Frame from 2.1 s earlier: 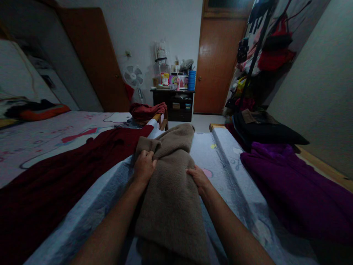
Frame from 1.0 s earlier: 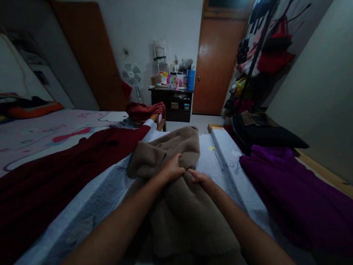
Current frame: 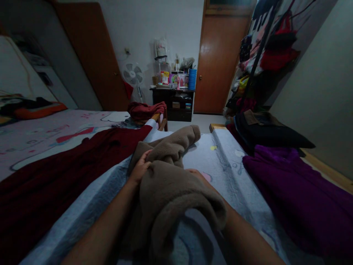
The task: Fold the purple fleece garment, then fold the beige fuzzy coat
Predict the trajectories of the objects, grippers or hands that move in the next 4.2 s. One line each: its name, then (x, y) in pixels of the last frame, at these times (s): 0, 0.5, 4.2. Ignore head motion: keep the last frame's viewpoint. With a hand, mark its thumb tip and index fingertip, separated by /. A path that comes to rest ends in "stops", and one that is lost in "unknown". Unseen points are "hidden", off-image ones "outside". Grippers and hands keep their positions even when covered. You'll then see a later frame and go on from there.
beige fuzzy coat: (168, 183) (163, 184) (190, 175)
left hand: (152, 163)/(153, 150) (153, 164)/(153, 149) (163, 142)/(163, 137)
right hand: (183, 178)/(180, 177) (209, 191)/(210, 194) (220, 135)/(223, 138)

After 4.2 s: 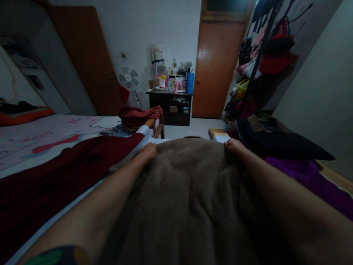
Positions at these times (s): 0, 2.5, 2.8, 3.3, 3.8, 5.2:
beige fuzzy coat: (188, 195) (187, 182) (187, 183) (190, 181) (189, 180) (181, 180)
left hand: (156, 153)/(156, 147) (182, 164)/(178, 153) (182, 164)/(178, 154) (164, 145)/(164, 142) (162, 148)/(158, 147) (166, 185)/(169, 175)

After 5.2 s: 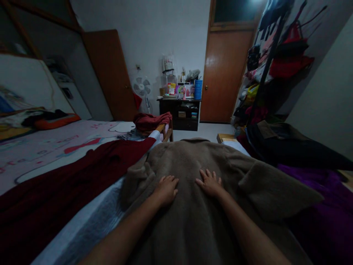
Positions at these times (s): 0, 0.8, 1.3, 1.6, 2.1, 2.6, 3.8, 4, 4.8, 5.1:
beige fuzzy coat: (190, 184) (190, 201) (188, 199) (189, 200) (194, 201) (195, 207) (192, 209) (194, 209) (193, 205) (192, 206)
left hand: (176, 188)/(178, 178) (137, 179)/(142, 176) (110, 158)/(112, 150) (153, 197)/(160, 181) outside outside/(182, 264) outside/(105, 248) outside/(100, 256) (140, 189)/(150, 173) (123, 158)/(127, 145)
right hand: (197, 180)/(201, 171) (197, 231)/(198, 210) (197, 232)/(198, 210) (197, 233)/(198, 211) outside/(199, 248) outside outside outside outside/(199, 253) outside/(199, 253)

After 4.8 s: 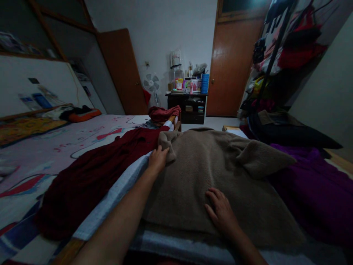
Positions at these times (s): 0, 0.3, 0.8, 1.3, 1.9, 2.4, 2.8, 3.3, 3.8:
left hand: (163, 157)/(169, 148) (152, 135)/(154, 126) (169, 150)/(170, 142) (167, 167)/(165, 154) (195, 195)/(199, 188) (211, 246)/(219, 220) (211, 222)/(214, 223) (209, 232)/(215, 232) (210, 203)/(211, 191)
right hand: (208, 205)/(205, 195) (208, 205)/(205, 195) (208, 204)/(205, 195) (210, 207)/(206, 195) (258, 197)/(264, 185) (269, 193)/(261, 184) (275, 204)/(263, 190) (279, 208)/(267, 202) (260, 171)/(256, 153)

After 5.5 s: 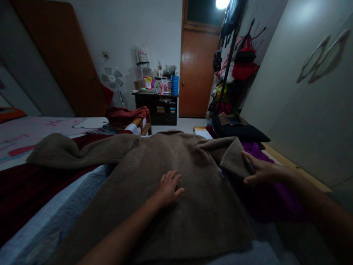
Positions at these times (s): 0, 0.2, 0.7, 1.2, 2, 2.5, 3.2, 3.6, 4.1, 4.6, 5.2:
beige fuzzy coat: (170, 175) (168, 174) (172, 174) (171, 174) (170, 172) (168, 170) (167, 168) (168, 168) (167, 169) (167, 168) (166, 171)
left hand: (182, 189)/(182, 177) (188, 185)/(187, 174) (187, 185)/(184, 173) (188, 185)/(184, 173) (188, 185)/(185, 173) (176, 179)/(174, 170) (155, 152)/(149, 150) (157, 145)/(153, 141) (156, 141)/(152, 139) (172, 146)/(168, 142) unknown
right hand: (246, 180)/(240, 154) (244, 181)/(236, 157) (267, 135)/(261, 132) (223, 142)/(226, 144) (206, 137)/(205, 132) (174, 154)/(177, 150) (176, 154)/(179, 150) (176, 154)/(179, 150) (177, 154)/(179, 150) (177, 154)/(181, 149) (178, 139)/(184, 137)

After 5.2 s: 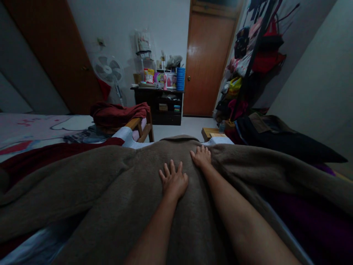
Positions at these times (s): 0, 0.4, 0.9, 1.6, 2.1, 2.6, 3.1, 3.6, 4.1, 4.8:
right hand: (191, 151)/(198, 147) (196, 145)/(200, 145) (197, 142)/(200, 144) (193, 142)/(192, 138) (193, 139)/(191, 140) (194, 144)/(191, 144) (179, 148)/(180, 142) (193, 144)/(197, 143) (197, 143)/(199, 141) (187, 173)/(190, 163)

